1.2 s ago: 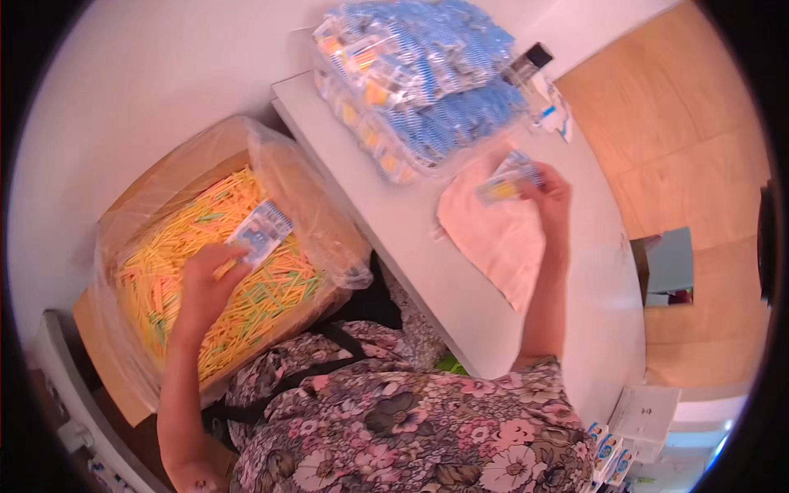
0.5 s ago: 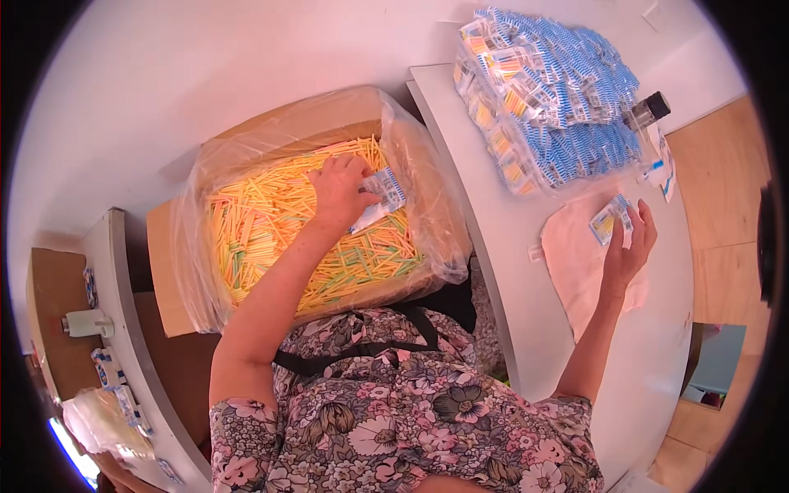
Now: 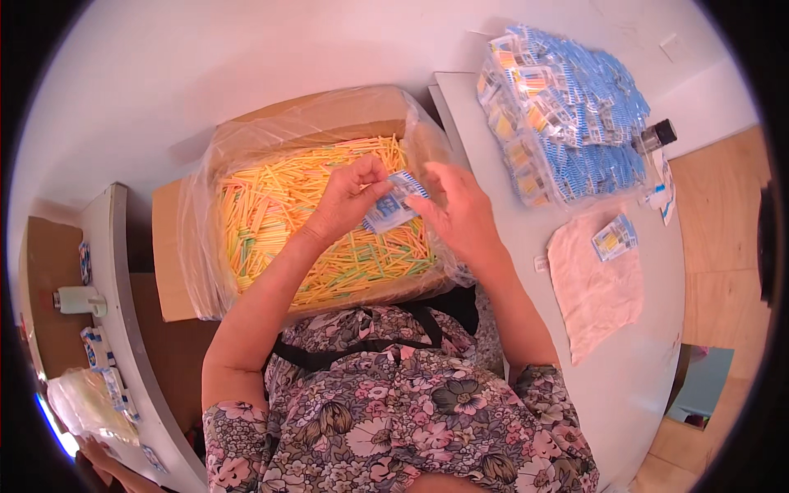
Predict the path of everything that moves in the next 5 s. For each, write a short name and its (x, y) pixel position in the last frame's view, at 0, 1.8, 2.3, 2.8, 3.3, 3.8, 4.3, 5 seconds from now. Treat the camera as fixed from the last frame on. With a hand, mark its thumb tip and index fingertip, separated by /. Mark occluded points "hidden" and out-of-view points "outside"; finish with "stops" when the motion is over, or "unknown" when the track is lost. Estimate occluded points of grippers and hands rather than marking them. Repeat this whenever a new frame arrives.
blue-striped plastic packet: (397, 197) (258, 267) (301, 245) (315, 217) (352, 224) (391, 218) (613, 243) (607, 240)
bunch of yellow sticks: hidden hidden (266, 211) (352, 205) (346, 203) hidden hidden hidden
left hand: (388, 188)/(386, 185) (237, 263)/(236, 263) (280, 247)/(280, 242) (304, 232)/(306, 224) (331, 238)/(336, 229) (363, 235)/(370, 226) (377, 202)/(370, 174) (372, 184)/(375, 174)
right hand: (429, 187)/(442, 175) (291, 229)/(291, 224) (264, 227)/(269, 215) (334, 186)/(345, 190) (322, 197)/(338, 195) (397, 230)/(401, 219) (619, 238)/(627, 233) (430, 199)/(438, 183)

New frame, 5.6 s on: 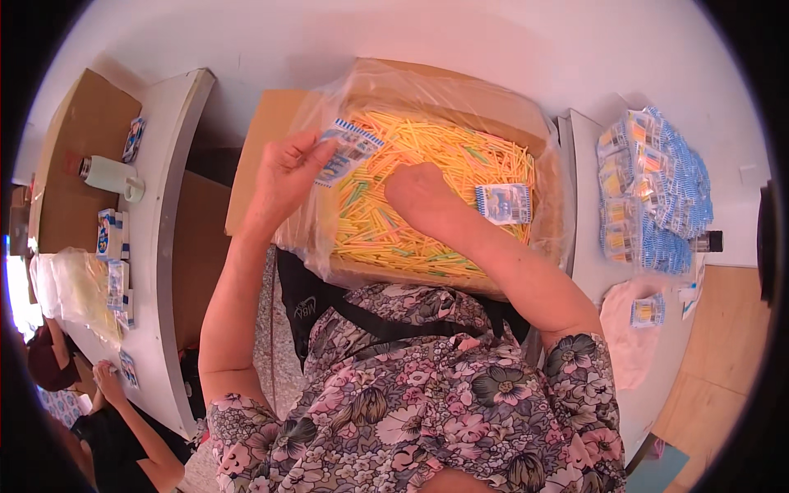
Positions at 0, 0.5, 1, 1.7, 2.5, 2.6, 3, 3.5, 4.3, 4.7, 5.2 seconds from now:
blue-striped plastic packet: (346, 150) (386, 218) (417, 200) (403, 202) (431, 204) (435, 206) (467, 219) (478, 207) (502, 219) (503, 219) (546, 288)
bunch of yellow sticks: hidden hidden (417, 163) (428, 173) (453, 251) (463, 250) (491, 208) hidden hidden hidden hidden
left hand: (335, 144)/(341, 149) (371, 205)/(372, 205) (402, 190)/(403, 187) (381, 196)/(390, 192) (421, 205)/(424, 203) (428, 207)/(432, 204) (448, 220)/(456, 212) (463, 201)/(470, 204) (481, 217)/(485, 217) (486, 215)/(491, 219) (488, 213)/(485, 205)
right hand: (400, 200)/(402, 198) (407, 189)/(410, 187) (415, 177)/(418, 176) (415, 172)/(420, 169) (449, 243)/(459, 242) (453, 246)/(464, 244) (480, 183)/(489, 194) (493, 193)/(496, 193) (532, 215)/(533, 213) (528, 212)/(527, 203) (569, 287)/(574, 271)

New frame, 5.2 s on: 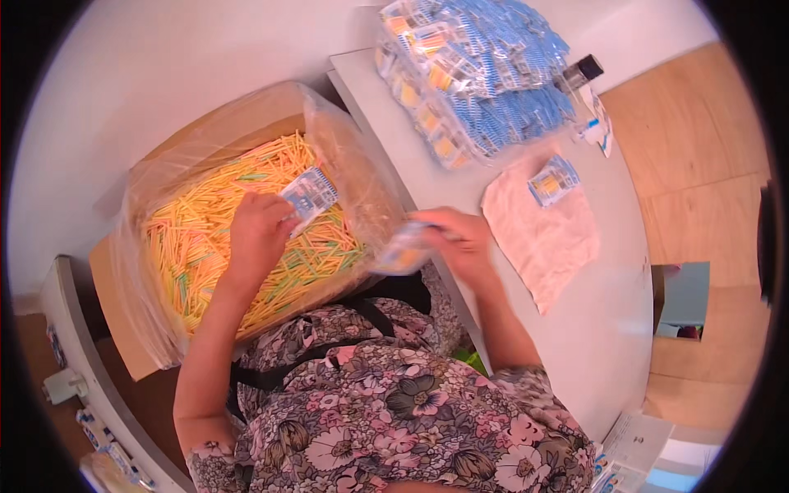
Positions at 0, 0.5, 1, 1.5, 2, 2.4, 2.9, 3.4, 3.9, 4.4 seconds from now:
blue-striped plastic packet: (404, 249) (562, 189) stops
blue-striped plastic packet: (307, 197) (324, 185) (312, 185) (169, 226) (160, 282) (231, 293) (250, 262) (259, 254) (271, 260) (249, 244)
bunch of yellow sticks: hidden hidden hidden hidden hidden hidden (225, 234) (225, 226) (253, 216) (325, 249)
left hand: (301, 220)/(295, 214) (319, 198)/(305, 176) (309, 190)/(303, 182) (169, 229)/(179, 226) (159, 286)/(166, 284) (225, 283)/(227, 275) (245, 265)/(245, 258) (251, 248)/(254, 240) (265, 254)/(268, 247) (248, 251)/(254, 245)
right hand: (429, 232)/(420, 215) (576, 192)/(585, 180) (461, 202)/(472, 178) (236, 246)/(237, 241) (242, 258)/(245, 255) (230, 266)/(226, 254) (245, 219)/(255, 228) (234, 205)/(235, 220) (234, 219)/(252, 215) (306, 247)/(315, 241)

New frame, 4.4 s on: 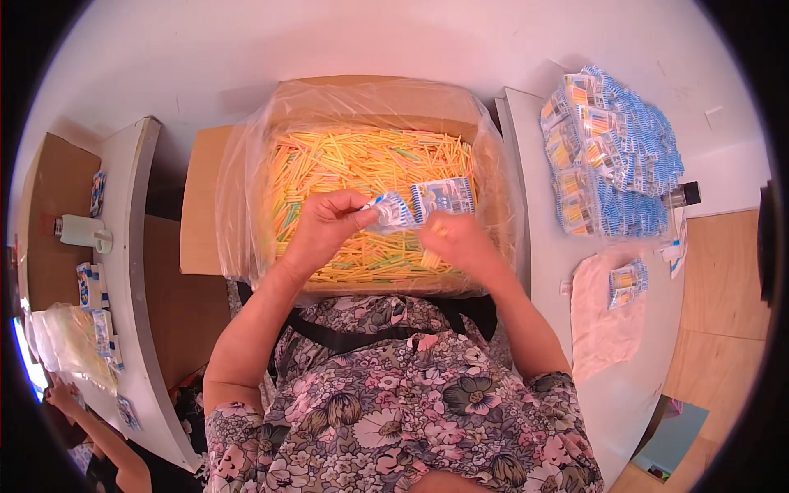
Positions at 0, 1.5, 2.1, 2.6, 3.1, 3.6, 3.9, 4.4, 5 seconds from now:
blue-striped plastic packet: (388, 212) (603, 283) (626, 285) stops
blue-striped plastic packet: (441, 198) (441, 198) (441, 198) (449, 197) (453, 201) (459, 201) (463, 198) (359, 238) (346, 226)
left hand: (373, 216)/(379, 214) (415, 204)/(422, 189) (429, 196)/(431, 178) (429, 182)/(431, 176) (443, 188)/(444, 178) (444, 185)/(448, 179) (447, 204)/(448, 206) (356, 229)/(348, 232) (354, 221)/(347, 224)
right hand: (421, 237)/(429, 236) (604, 286)/(614, 275) (628, 294)/(643, 288) (536, 252)/(541, 243) (500, 223)/(503, 213) (504, 227)/(508, 217) (479, 211)/(484, 204) (333, 154)/(341, 146) (323, 157)/(313, 153)

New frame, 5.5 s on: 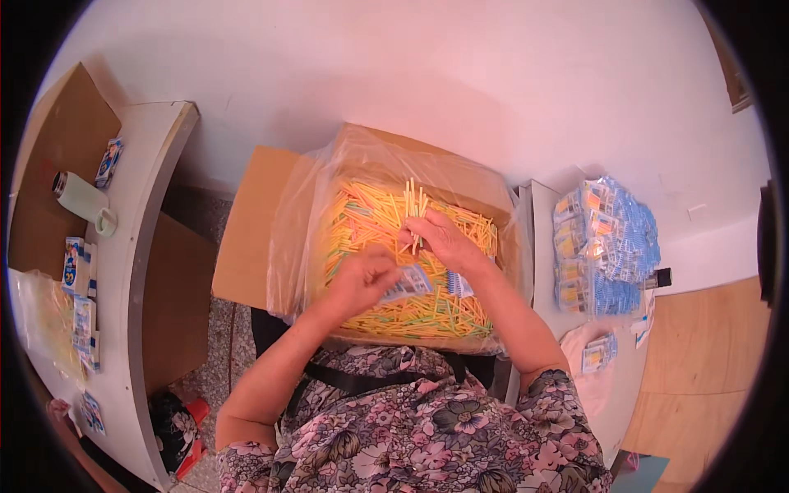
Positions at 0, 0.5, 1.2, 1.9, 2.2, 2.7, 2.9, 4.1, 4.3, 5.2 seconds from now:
blue-striped plastic packet: (406, 283) (408, 297) (409, 292) (408, 293) (407, 284) (408, 287) (409, 307) (444, 313) (452, 300) (458, 291)
bunch of yellow sticks: (414, 213) (425, 232) (436, 213) (419, 244) (441, 244) (428, 245) (435, 250) (452, 271) (460, 266) (478, 285)
left hand: (399, 277)/(394, 279) (400, 285)/(399, 288) (402, 284)/(398, 288) (400, 281)/(402, 285) (397, 277)/(399, 278) (396, 278)/(397, 279) (402, 292)/(403, 294) (442, 304)/(440, 300) (440, 294)/(439, 291) (440, 293)/(447, 288)
right hand: (408, 226)/(409, 238) (422, 226)/(414, 230) (431, 196)/(430, 202) (423, 226)/(403, 240) (454, 219)/(438, 231) (427, 236)/(414, 242) (444, 231)/(420, 233) (448, 266)/(456, 252) (460, 252)/(463, 256) (474, 265)/(479, 274)

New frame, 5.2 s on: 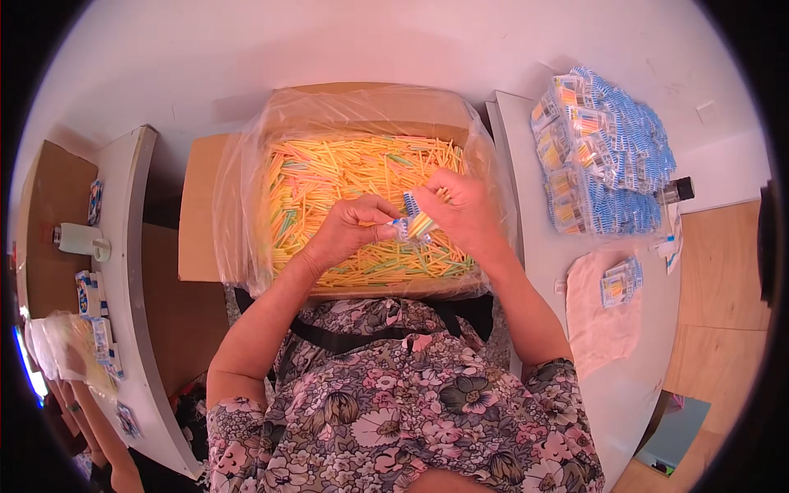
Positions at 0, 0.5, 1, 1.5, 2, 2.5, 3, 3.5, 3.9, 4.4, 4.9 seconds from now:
blue-striped plastic packet: (411, 227) (404, 220) (578, 279) (618, 279) stops
blue-striped plastic packet: (438, 206) (438, 206) (438, 206) (444, 202) (450, 204) (444, 199) (350, 250) (346, 245) stops
left hand: (393, 233)/(399, 226) (391, 220)/(398, 220) (385, 214)/(391, 204) (426, 210)/(423, 185) (431, 199)/(429, 193) (431, 192)/(432, 188) (343, 240)/(331, 244) (341, 238)/(328, 244) stops
right hand: (416, 194)/(427, 203) (418, 213)/(428, 202) (593, 275)/(596, 266) (619, 282)/(631, 273) (507, 238)/(523, 217) (466, 207)/(475, 189) (333, 174)/(342, 170) (329, 167)/(335, 166) (333, 168)/(340, 165) (361, 154)/(363, 163) (362, 147)/(361, 153)

